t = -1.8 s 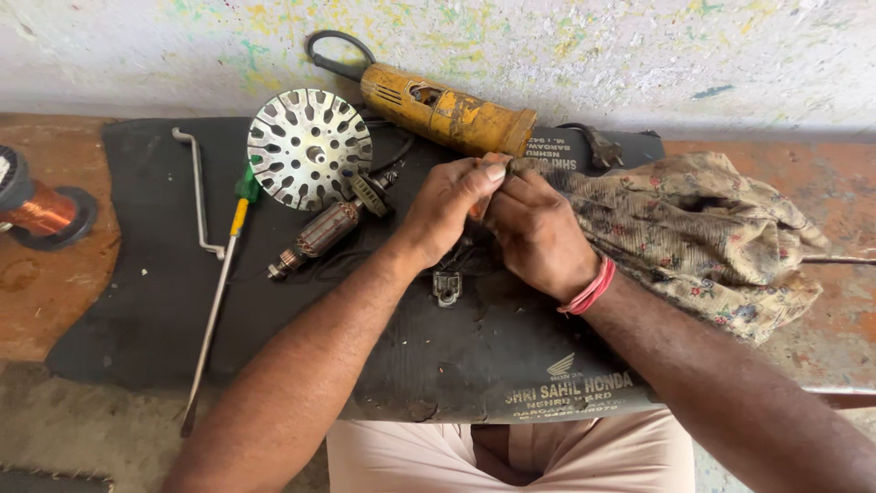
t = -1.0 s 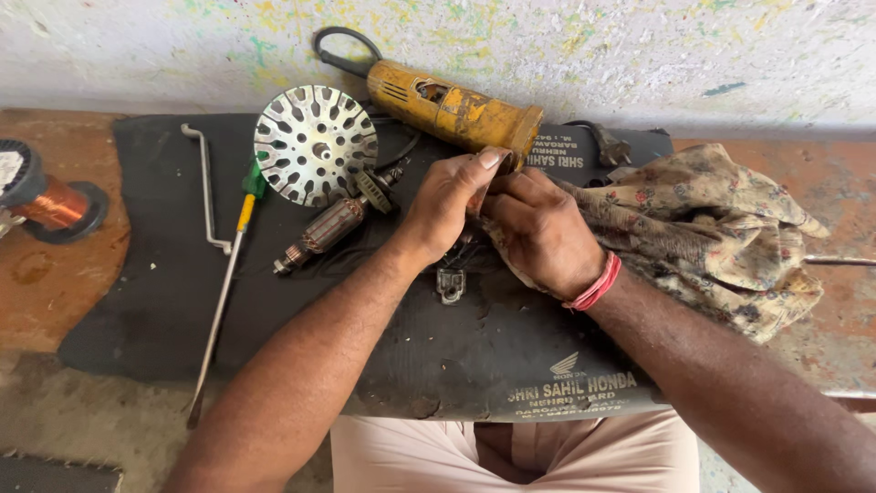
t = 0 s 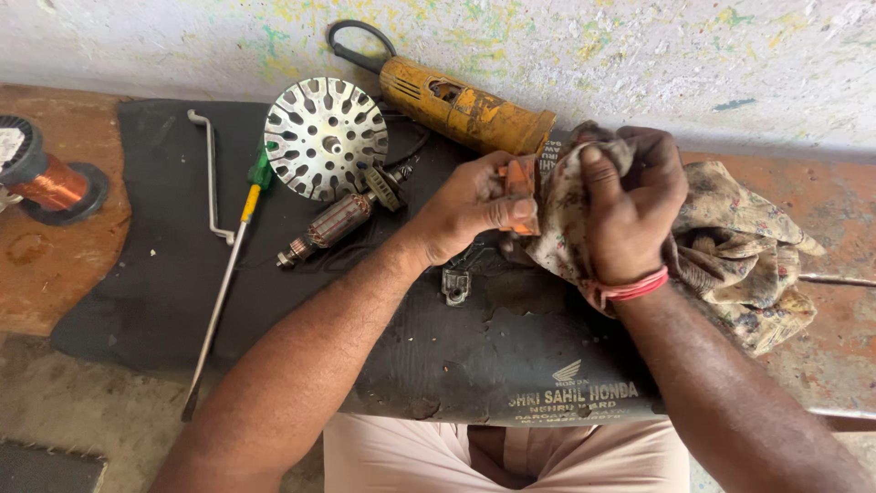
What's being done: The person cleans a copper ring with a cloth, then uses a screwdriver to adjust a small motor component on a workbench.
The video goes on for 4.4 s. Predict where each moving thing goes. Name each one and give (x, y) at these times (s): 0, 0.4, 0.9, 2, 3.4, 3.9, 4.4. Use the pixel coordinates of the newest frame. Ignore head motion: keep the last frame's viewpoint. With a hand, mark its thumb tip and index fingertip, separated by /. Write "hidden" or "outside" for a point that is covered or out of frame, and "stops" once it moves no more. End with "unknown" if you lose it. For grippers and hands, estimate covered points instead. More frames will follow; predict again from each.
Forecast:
copper-orange ring: (520, 193) (495, 174) (498, 179) (509, 180) (526, 202) (513, 192) (532, 196)
left hand: (522, 204)/(523, 191) (482, 160)/(516, 146) (488, 160)/(520, 163) (515, 180)/(517, 179) (525, 197)/(524, 178) (514, 199)/(512, 175) (523, 211)/(514, 191)
right hand: (591, 147)/(610, 145) (531, 228)/(528, 187) (538, 180)/(549, 185) (514, 208)/(507, 204) (564, 157)/(572, 154) (543, 187)/(559, 180) (599, 137)/(608, 143)

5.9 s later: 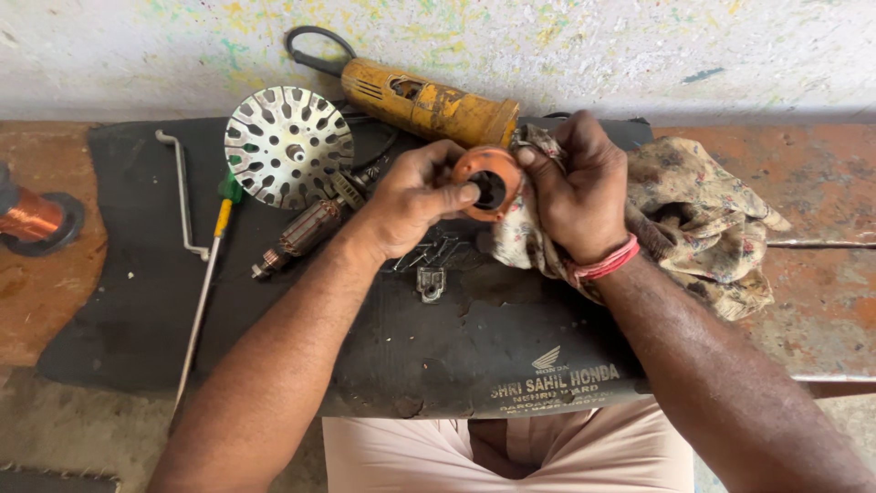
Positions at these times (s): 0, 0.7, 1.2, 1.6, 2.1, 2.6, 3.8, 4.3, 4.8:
copper-orange ring: (487, 183) (429, 196) stops
floral cloth rag: (664, 223) (682, 213) (686, 224) (694, 215) (684, 222) (681, 226) (685, 223) (681, 221) (691, 226)
left hand: (476, 184)/(479, 166) (456, 157)/(472, 88) (454, 122)/(556, 154) (516, 184)/(594, 140) (492, 194)/(509, 67) (499, 216)/(517, 67) (456, 145)/(516, 77) (489, 192)/(563, 91) (423, 145)/(530, 87)
right hand: (519, 154)/(538, 154) (626, 101)/(628, 114) (532, 143)/(553, 119) (607, 96)/(597, 110) (595, 116)/(581, 123) (564, 129)/(556, 157) (626, 130)/(589, 137) (586, 108)/(565, 137) (686, 98)/(648, 120)

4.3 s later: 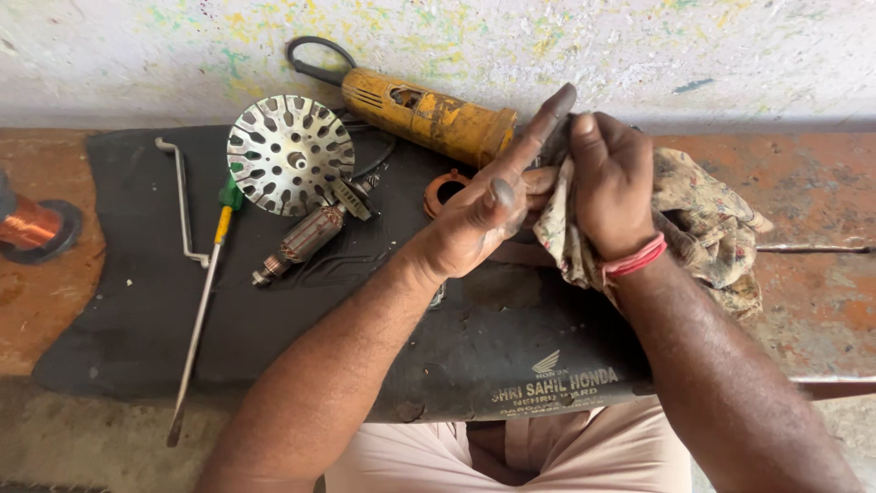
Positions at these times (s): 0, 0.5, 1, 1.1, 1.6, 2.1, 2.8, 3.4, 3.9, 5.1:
floral cloth rag: (673, 223) (683, 228) (670, 229) (670, 229) (618, 202) (608, 212) (612, 232) (653, 221) (655, 228) (645, 235)
left hand: (494, 194)/(561, 100) (431, 150)/(530, 95) (499, 169)/(547, 192) (505, 182)/(562, 193) (546, 181)/(552, 170) (510, 149)/(501, 201) (517, 153)/(531, 185) (521, 160)/(507, 119) (469, 171)/(543, 155) (477, 176)/(530, 161)
right hand: (583, 116)/(563, 143) (676, 107)/(641, 128) (532, 156)/(528, 161) (540, 139)/(547, 159) (682, 94)/(633, 104) (585, 218)/(593, 207) (617, 218)/(659, 144) (835, 109)/(709, 144) (502, 191)/(527, 172) (457, 246)/(453, 185)

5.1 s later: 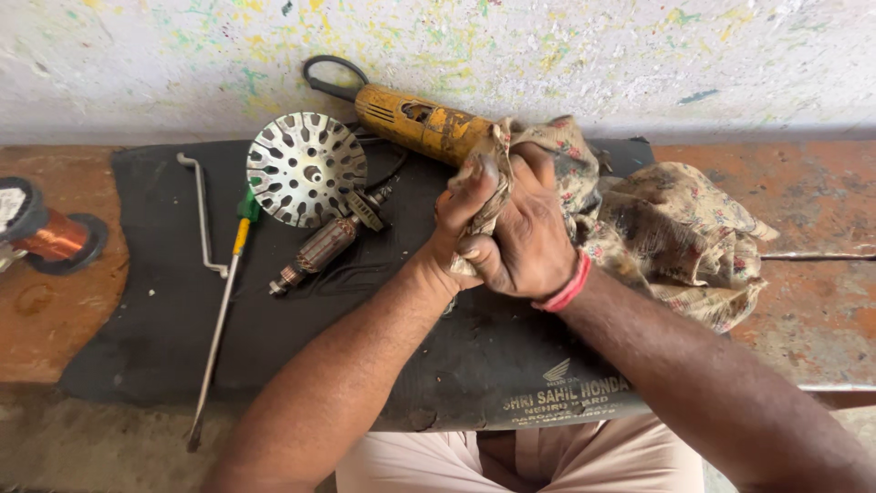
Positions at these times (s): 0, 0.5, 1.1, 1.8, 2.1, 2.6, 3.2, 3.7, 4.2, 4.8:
floral cloth rag: (643, 233) (650, 229) (648, 218) (642, 232) (642, 231) (599, 199) (631, 219) (638, 228) (545, 211) (633, 231)
left hand: (476, 178)/(528, 162) (480, 150)/(509, 181) (494, 154)/(567, 151) (477, 134)/(516, 138) (473, 133)/(509, 140) (486, 150)/(510, 103) (449, 128)/(483, 120) (490, 144)/(497, 134) (509, 168)/(515, 152) (518, 165)/(520, 151)
right hand: (457, 247)/(453, 187) (499, 167)/(493, 167) (570, 157)/(526, 145) (462, 219)/(471, 202) (477, 213)/(479, 201) (633, 136)/(522, 111) (600, 203)/(490, 125) (608, 200)/(507, 108) (687, 105)/(605, 46) (482, 175)/(496, 105)

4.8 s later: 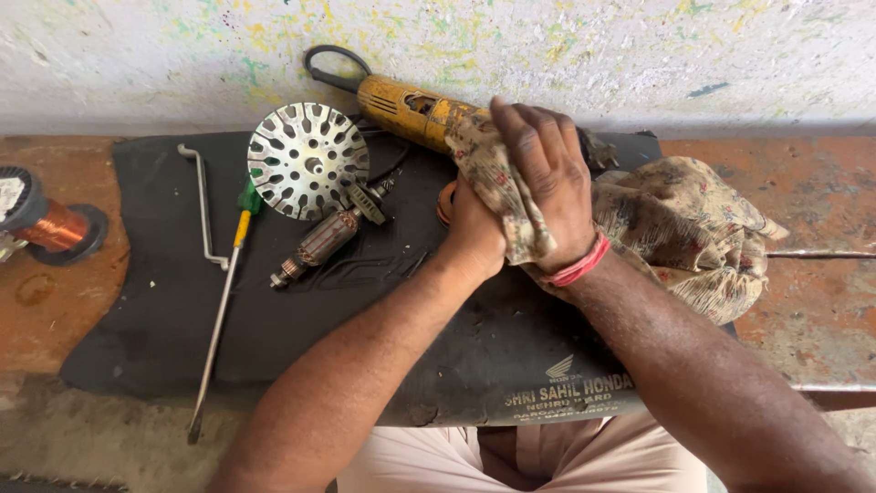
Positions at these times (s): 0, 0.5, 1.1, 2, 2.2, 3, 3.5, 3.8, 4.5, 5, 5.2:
floral cloth rag: (637, 230) (558, 225) (635, 227) (645, 237) (638, 233) (621, 223) (632, 226) (639, 226) (636, 231) (726, 162) (779, 183)
left hand: (521, 162)/(523, 148) (532, 185)/(544, 145) (569, 214)/(550, 174) (578, 221)/(569, 211) (548, 185)/(537, 184) (493, 159)/(500, 158) (462, 140)/(483, 144) (495, 158)/(497, 149) (515, 152)/(516, 152) (474, 139)/(575, 146) (435, 101)/(501, 89)
right hand: (485, 172)/(499, 100) (675, 138)/(637, 49) (574, 202)/(566, 69) (659, 137)/(545, 72) (596, 197)/(526, 97) (553, 211)/(474, 171) (592, 162)/(488, 180) (603, 191)/(489, 145) (499, 165)/(514, 113) (785, 43)/(749, 78) outside

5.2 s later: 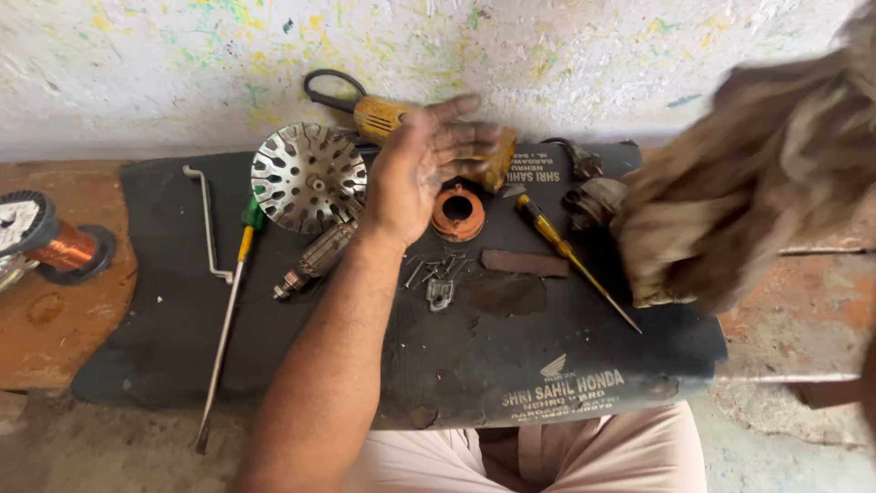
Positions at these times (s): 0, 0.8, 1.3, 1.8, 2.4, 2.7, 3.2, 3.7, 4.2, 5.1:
copper-orange ring: (457, 212) (474, 176) (646, 75) (641, 128) (500, 160) (494, 187) (548, 148) (519, 170) (538, 159) hidden
floral cloth rag: (746, 178) (720, 187) stops
motor armature with fan: (326, 252) (326, 252) (326, 252) (326, 252) (329, 240) (330, 234) (417, 187) (446, 167) (426, 161) (386, 145)
small yellow screwdriver: (571, 256) (571, 256) (571, 256) (571, 256) (571, 256) (571, 256) (571, 256) (571, 256) (576, 248) (514, 176)
left hand: (415, 114)/(477, 101) (476, 182)/(461, 148) (478, 154)/(467, 138) (479, 160)/(468, 146) (369, 199)/(342, 175) (351, 262)/(314, 219) (427, 216)/(420, 183) (448, 188)/(444, 122) (429, 182)/(419, 121) (433, 167)/(383, 112)
right hand: (844, 20)/(824, 46) (478, 174)/(478, 104) (623, 105)/(653, 36) (637, 148)/(647, 108) (494, 199)/(484, 127) (496, 220)/(473, 152) (547, 159)/(545, 117) (527, 189)/(520, 150) (533, 229)/(535, 195) (494, 233)/(490, 223)

